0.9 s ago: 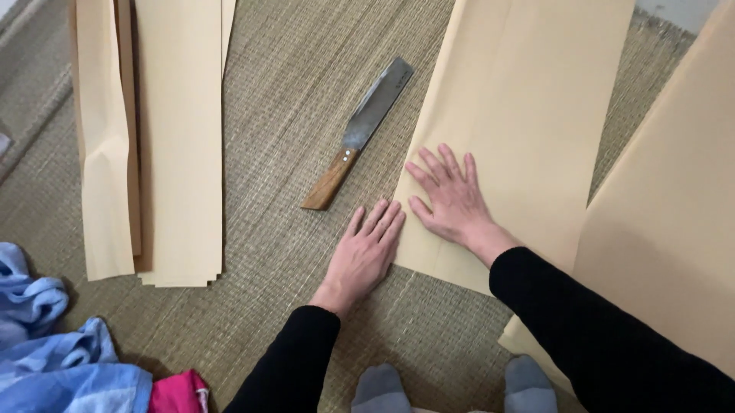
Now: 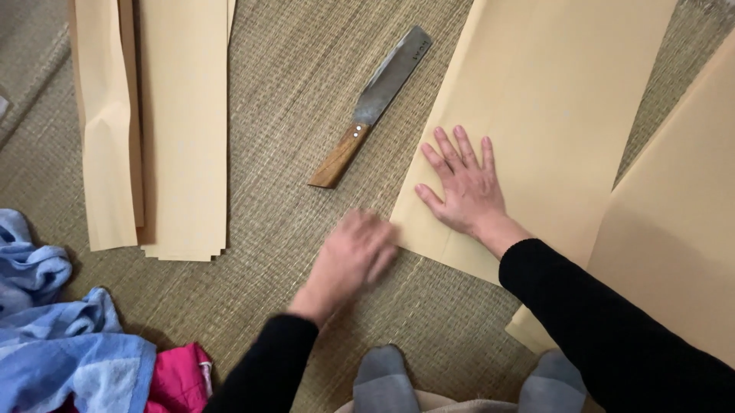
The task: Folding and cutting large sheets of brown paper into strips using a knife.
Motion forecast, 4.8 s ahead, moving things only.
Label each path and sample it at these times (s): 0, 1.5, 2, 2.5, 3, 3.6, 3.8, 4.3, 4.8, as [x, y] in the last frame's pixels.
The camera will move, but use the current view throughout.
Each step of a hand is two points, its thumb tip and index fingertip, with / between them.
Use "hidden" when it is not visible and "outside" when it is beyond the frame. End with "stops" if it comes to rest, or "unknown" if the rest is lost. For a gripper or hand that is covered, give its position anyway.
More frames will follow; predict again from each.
knife with wooden handle: [369, 112] [382, 342] [373, 323] [368, 329] [366, 332] [367, 328] [371, 315] [369, 305] [371, 290]
left hand: [394, 251]/[393, 229] [373, 378]/[357, 353] [376, 354]/[356, 336] [371, 362]/[351, 343] [367, 364]/[347, 345] [369, 361]/[348, 341] [370, 346]/[353, 328] [369, 335]/[352, 316] [368, 321]/[352, 301]
right hand: [419, 188]/[426, 147] [421, 199]/[427, 156] [416, 205]/[425, 160] [416, 207]/[425, 162] [417, 209]/[425, 164] [418, 219]/[427, 172] stops

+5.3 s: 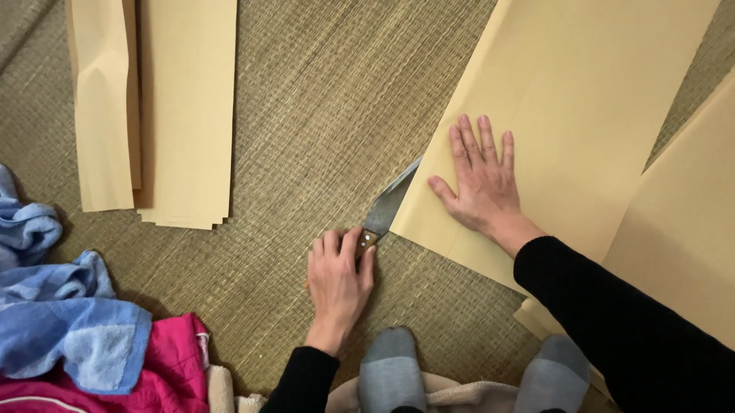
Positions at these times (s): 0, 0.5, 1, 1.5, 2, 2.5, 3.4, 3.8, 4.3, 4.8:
knife with wooden handle: [378, 221] [371, 212] [371, 212] [367, 215] [371, 212] [381, 187] [392, 140] [400, 118] [402, 105] [402, 105]
left hand: [375, 249]/[361, 230] [444, 236]/[440, 210] [443, 231]/[442, 203] [366, 240]/[345, 215] [368, 235]/[352, 216] [377, 209]/[362, 190] [388, 164]/[376, 144] [394, 143]/[384, 122] [466, 154]/[469, 123] [463, 148]/[466, 119]
right hand: [431, 179]/[453, 128] [431, 164]/[444, 130] [458, 83]/[473, 56] [458, 81]/[483, 32] [461, 81]/[486, 31] [465, 77]/[488, 32] [470, 75]/[496, 29] [468, 75]/[501, 27] [471, 66]/[496, 31] outside

